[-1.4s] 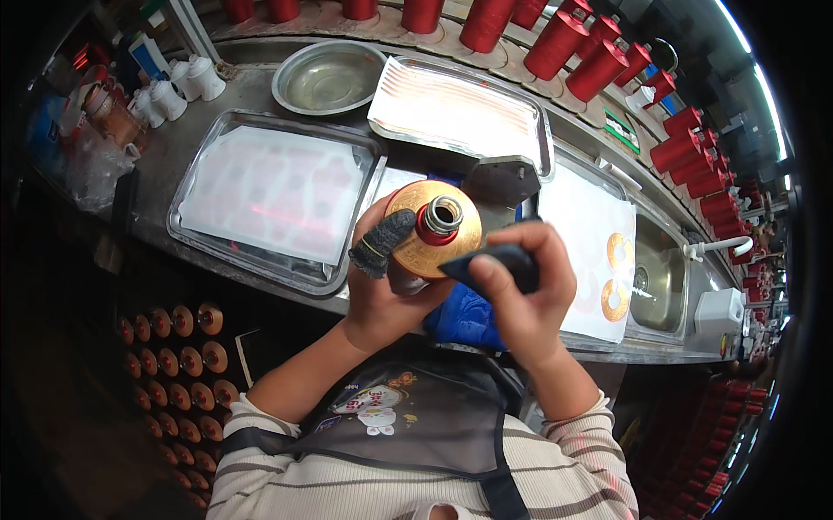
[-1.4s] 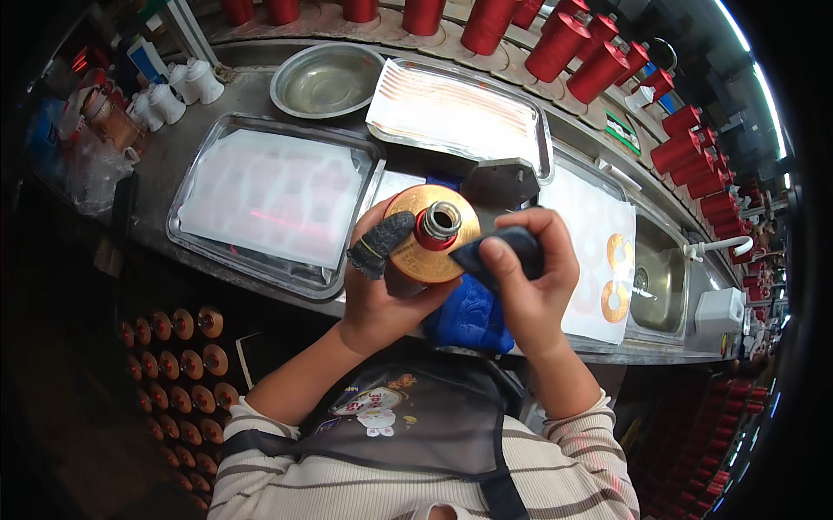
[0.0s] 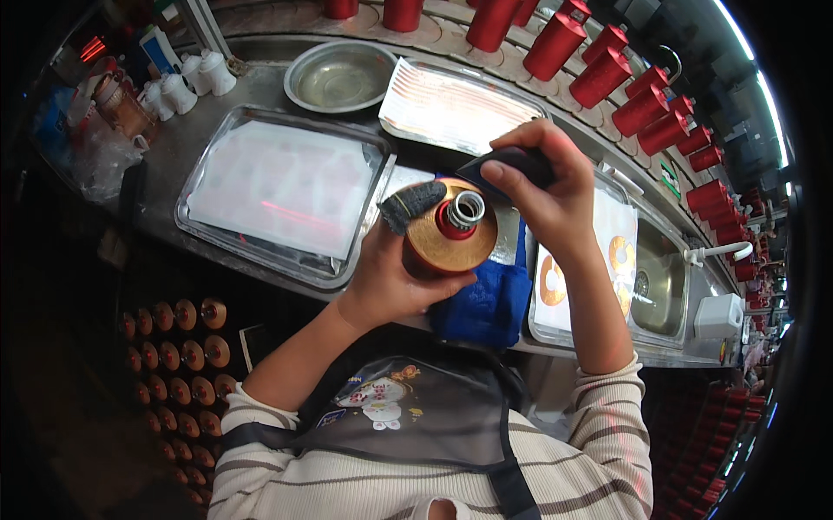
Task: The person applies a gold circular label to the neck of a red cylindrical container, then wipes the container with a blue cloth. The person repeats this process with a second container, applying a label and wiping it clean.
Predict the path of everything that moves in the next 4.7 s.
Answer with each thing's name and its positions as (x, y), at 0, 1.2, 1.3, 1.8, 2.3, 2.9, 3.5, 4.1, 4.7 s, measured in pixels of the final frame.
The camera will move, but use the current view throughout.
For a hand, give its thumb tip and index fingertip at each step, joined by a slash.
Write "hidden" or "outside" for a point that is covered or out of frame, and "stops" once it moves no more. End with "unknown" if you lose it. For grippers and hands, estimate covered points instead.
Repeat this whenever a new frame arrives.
red cylindrical bottle with gold top: (449, 237) (486, 279) (484, 278) (496, 265) (512, 266) (473, 250) stops
dark plastic scraper: (508, 169) hidden hidden (540, 285) (550, 313) (549, 292) (548, 267) (604, 432) (583, 423)
translucent white cover sheet: (279, 187) (279, 187) (279, 187) (279, 187) (280, 183) (269, 92) (527, 161) (604, 386) (610, 414)
left hand: (469, 280)/(440, 189) (541, 242)/(495, 209) (539, 241)/(494, 209) (407, 224)/(402, 186) (330, 242)/(321, 231) (238, 66)/(235, 58) (413, 175)/(399, 150) (190, 144)/(168, 135) (183, 131)/(173, 133)
right hand: (489, 173)/(499, 155) (509, 317)/(526, 264) (510, 314)/(525, 262) (534, 290)/(536, 254) (541, 286)/(542, 263) (492, 239)/(501, 191) (549, 206)/(544, 196) (617, 413)/(613, 418) (596, 417)/(590, 420)

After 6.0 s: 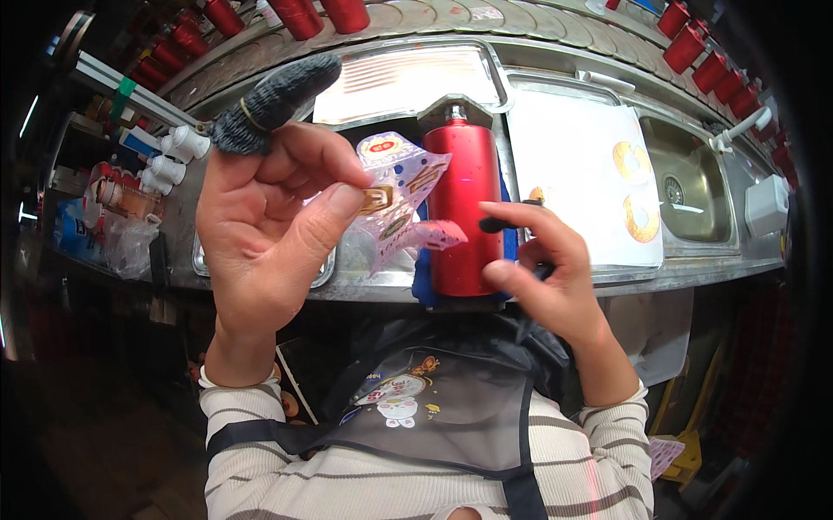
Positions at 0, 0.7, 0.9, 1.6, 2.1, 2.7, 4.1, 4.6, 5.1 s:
dark plastic scraper: (536, 279) (398, 294) (385, 304) hidden hidden hidden (386, 315) (393, 327) (399, 336)
pink printed decal: (385, 188) (261, 223) (242, 217) (188, 261) (237, 235) (262, 281) (292, 276) (302, 300) (301, 305)
pink printed decal: (429, 235) (357, 231) (340, 234) (262, 283) (302, 265) (318, 322) (393, 278) (412, 277) (419, 290)
left hand: (345, 195)/(314, 104) (186, 210)/(172, 217) (185, 219)/(174, 233) (125, 231)/(114, 211) (187, 232)/(175, 236) (214, 259)/(204, 268) (277, 300)/(249, 237) (305, 316)/(267, 249) (306, 322)/(273, 259)
right hand: (505, 261)/(495, 213) (355, 233)/(359, 204) (348, 234)/(353, 204) (299, 266)/(268, 218) (296, 289)/(277, 283) (296, 328)/(279, 328) (331, 271)/(336, 280) (340, 282)/(349, 283) (345, 290)/(353, 290)

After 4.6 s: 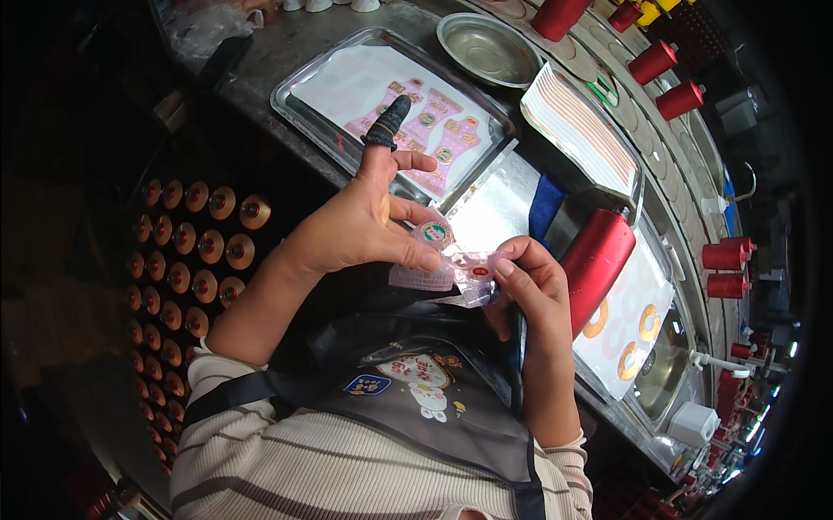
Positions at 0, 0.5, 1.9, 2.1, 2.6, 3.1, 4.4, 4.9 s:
dark plastic scraper: (517, 331) (516, 342) (532, 344) (537, 349) (566, 355) (565, 369) (571, 401) (580, 405)
pink printed decal: (429, 240) (431, 246) (368, 71) (338, 79) (337, 86) (361, 81) stops
pink printed decal: (474, 278) (470, 293) (496, 293) (502, 301) (530, 301) (550, 304) (579, 344) (575, 354)
left hand: (443, 264)/(420, 161) (432, 267)/(425, 176) (368, 91)/(377, 31) (345, 89)/(348, 60) (339, 78)/(337, 49) (549, 314)/(570, 251) (559, 330)/(582, 292) (547, 355)/(576, 315)
right hand: (500, 261)/(496, 265) (495, 270)/(495, 273) (522, 270)/(518, 269) (526, 276)/(524, 280) (561, 278)/(554, 275) (574, 295)/(573, 277) (581, 340)/(587, 327) (597, 348)/(602, 336)

